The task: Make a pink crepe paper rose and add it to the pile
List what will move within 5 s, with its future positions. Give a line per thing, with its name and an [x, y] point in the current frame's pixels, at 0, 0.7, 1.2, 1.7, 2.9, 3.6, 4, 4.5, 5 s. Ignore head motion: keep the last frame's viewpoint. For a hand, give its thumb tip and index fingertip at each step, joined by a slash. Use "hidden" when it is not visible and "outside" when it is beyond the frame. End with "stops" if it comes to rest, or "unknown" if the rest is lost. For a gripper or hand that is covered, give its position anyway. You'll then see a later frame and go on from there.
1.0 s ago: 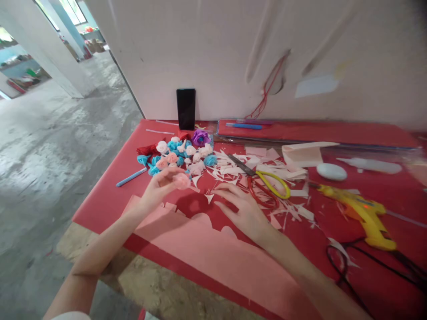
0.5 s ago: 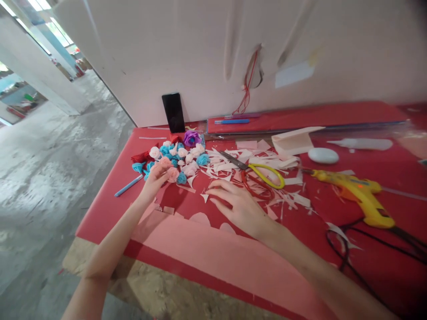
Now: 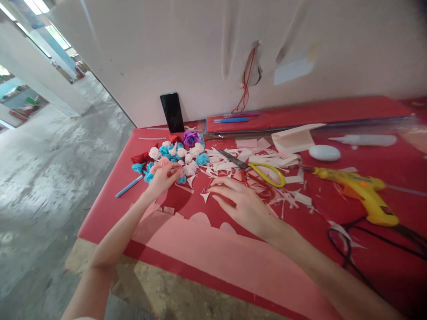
right hand: [216, 191]/[207, 194] [227, 185]/[216, 187] [225, 194]/[227, 203] [235, 210]/[247, 220] [226, 213]/[233, 218] [230, 206]/[239, 215] [233, 212]/[237, 218] [234, 219]/[234, 223] [237, 220]/[243, 228]

